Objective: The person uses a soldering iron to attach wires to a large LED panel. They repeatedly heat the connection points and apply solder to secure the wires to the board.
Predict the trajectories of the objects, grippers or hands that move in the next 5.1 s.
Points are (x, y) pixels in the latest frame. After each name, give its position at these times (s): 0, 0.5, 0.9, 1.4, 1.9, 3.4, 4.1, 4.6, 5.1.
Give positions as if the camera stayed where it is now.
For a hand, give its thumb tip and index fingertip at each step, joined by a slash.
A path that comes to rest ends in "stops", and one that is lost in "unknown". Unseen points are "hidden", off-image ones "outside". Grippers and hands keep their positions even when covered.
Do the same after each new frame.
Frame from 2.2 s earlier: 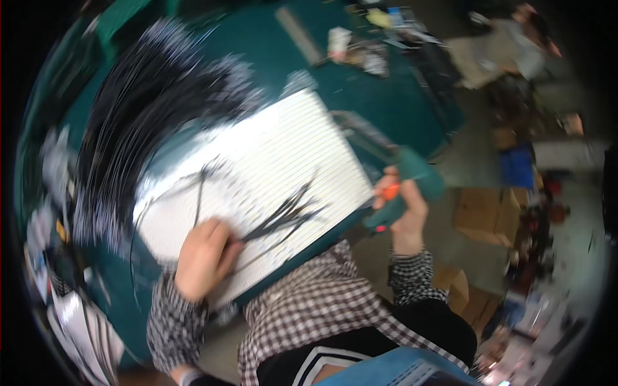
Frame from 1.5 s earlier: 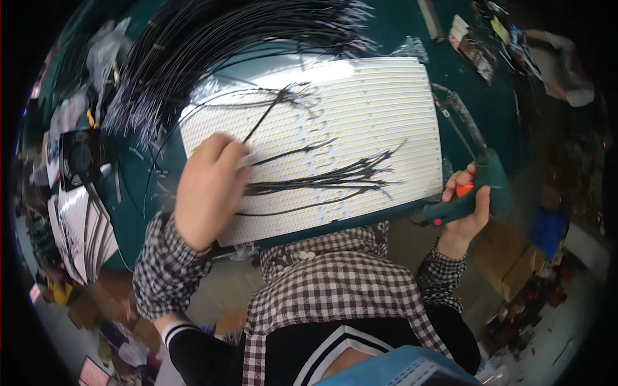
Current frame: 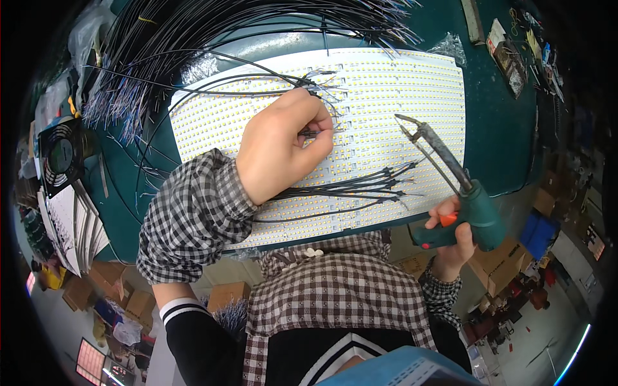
green soldering gun: (473, 196) (437, 196) (432, 197) (432, 197) (430, 195) (438, 194) (432, 195) (431, 195) (437, 195)
black cable with stripped leads: (309, 133) (310, 132) (309, 132) (310, 133) (310, 131) (309, 127) (311, 128) (311, 127) (271, 133)
right hand: (464, 229)/(450, 192) (423, 226)/(416, 202) (405, 229)/(417, 198) (401, 229)/(417, 195) (399, 228)/(416, 194) (424, 223)/(417, 202) (401, 227)/(418, 193) stops

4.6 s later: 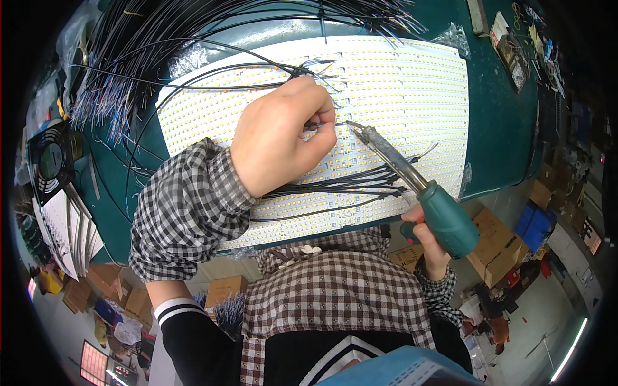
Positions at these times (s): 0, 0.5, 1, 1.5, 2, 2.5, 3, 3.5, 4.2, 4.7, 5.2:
green soldering gun: (435, 195) (440, 195) (466, 190) (480, 199) (484, 197) (471, 196) (459, 198) (453, 199) (429, 201) (426, 200) (424, 199)
black cable with stripped leads: (311, 125) (274, 126) (233, 128) stops
black cable with stripped leads: hidden hidden hidden (334, 175) (347, 152) (306, 143) (305, 140) stops
right hand: (401, 227)/(421, 192) (406, 227)/(422, 195) (454, 219)/(441, 196) (466, 227)/(460, 193) (472, 225)/(459, 198) (456, 228)/(443, 201) (446, 228)/(438, 191) (442, 228)/(431, 198) (400, 232)/(415, 197) stops

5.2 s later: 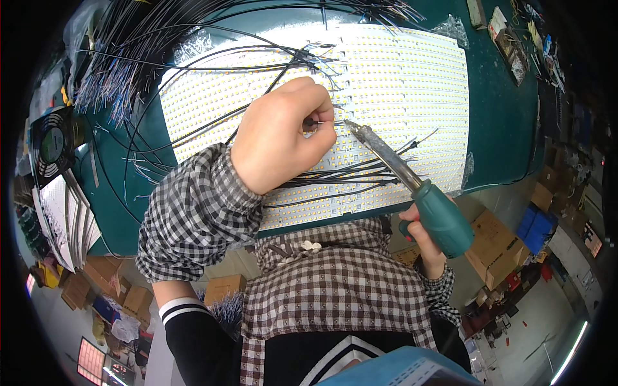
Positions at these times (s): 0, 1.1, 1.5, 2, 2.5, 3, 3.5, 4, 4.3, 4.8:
green soldering gun: (428, 193) (444, 193) (437, 195) (430, 194) (428, 194) (455, 194) (484, 196) (485, 191) (479, 193) (447, 200)
black cable with stripped leads: (310, 124) (324, 124) (324, 125) (325, 123) (324, 123) (326, 122) (276, 131) (276, 131) hidden hidden
black cable with stripped leads: hidden hidden hidden hidden hidden hidden (339, 169) (364, 137) (341, 140) (323, 141)
left hand: (323, 125)/(321, 120) (331, 124)/(328, 119) (329, 122)/(328, 118) (330, 122)/(328, 118) (328, 121)/(326, 117) (331, 130)/(335, 117) (324, 178)/(323, 170) (354, 145)/(357, 132) (330, 145)/(330, 136) (327, 139)/(322, 134)
right hand: (399, 225)/(417, 188) (428, 222)/(421, 194) (405, 227)/(422, 194) (400, 226)/(420, 190) (398, 225)/(418, 190) (437, 223)/(428, 201) (467, 225)/(467, 189) (468, 224)/(464, 186) (463, 225)/(454, 193) (433, 229)/(424, 196)

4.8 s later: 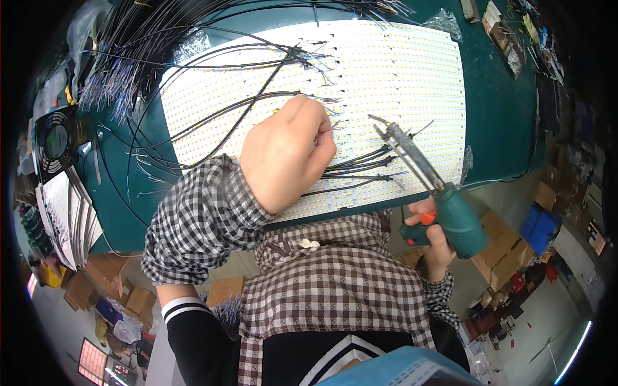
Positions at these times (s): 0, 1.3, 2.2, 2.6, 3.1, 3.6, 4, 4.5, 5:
green soldering gun: (448, 198) (428, 205) (444, 200) (434, 203) (429, 201) (433, 203) (448, 200) (482, 200) (480, 193)
black cable with stripped leads: (320, 138) (320, 136) (313, 134) (314, 134) (314, 134) (315, 134) (315, 134) (241, 137) (241, 137)
black cable with stripped leads: hidden hidden hidden hidden hidden hidden hidden (358, 165) (335, 142)
right hand: (434, 228)/(424, 194) (398, 235)/(417, 198) (426, 227)/(420, 199) (405, 233)/(420, 199) (400, 233)/(417, 197) (401, 233)/(419, 198) (424, 229)/(425, 205) (463, 226)/(462, 192) (463, 223)/(455, 195)

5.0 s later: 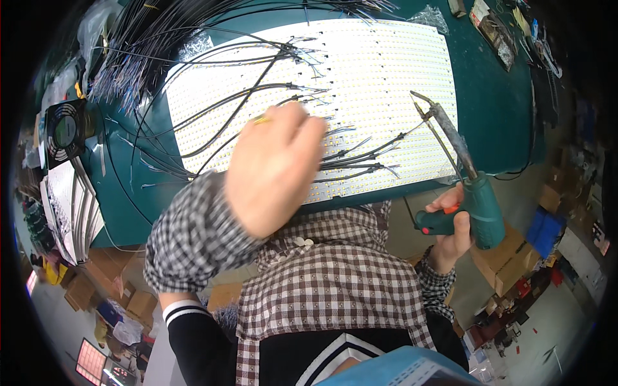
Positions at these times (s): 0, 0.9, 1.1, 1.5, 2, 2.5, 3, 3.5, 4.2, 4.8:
green soldering gun: (477, 185) (454, 198) (445, 200) (427, 206) (423, 203) (429, 203) (436, 204) (428, 205) (422, 204) (430, 205)
black cable with stripped leads: (326, 135) (310, 139) (310, 139) (311, 143) stops
left hand: (307, 144)/(311, 134) (316, 134)/(313, 132) (316, 135)/(314, 133) stops
right hand: (460, 216)/(452, 189) (436, 228)/(428, 203) (426, 232)/(421, 208) (397, 237)/(415, 200) (394, 234)/(412, 196) (398, 234)/(415, 198) (405, 232)/(420, 198) (398, 236)/(415, 201) (393, 235)/(412, 198) (402, 232)/(408, 213)

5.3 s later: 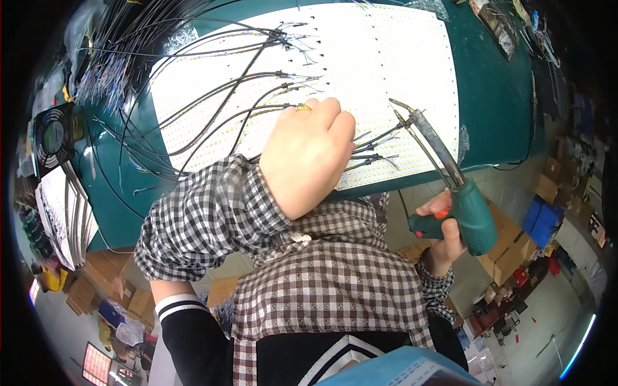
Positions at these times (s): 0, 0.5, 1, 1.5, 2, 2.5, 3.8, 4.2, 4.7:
green soldering gun: (465, 192) (458, 186) (449, 193) (430, 201) (424, 203) (421, 200) (433, 200) stops
black cable with stripped leads: (352, 143) (306, 139) stops
left hand: (345, 146)/(344, 137) (298, 140)/(298, 135) (313, 135)/(309, 131) (310, 137)/(306, 133) (311, 138)/(307, 135) (309, 135)/(305, 131) (314, 129)/(308, 126) stops
right hand: (448, 221)/(441, 187) (441, 218)/(434, 184) (432, 223)/(423, 192) (401, 231)/(414, 200) (394, 233)/(412, 196) (391, 229)/(411, 192) (405, 227)/(415, 197) (405, 227)/(413, 200) (402, 230)/(409, 205)

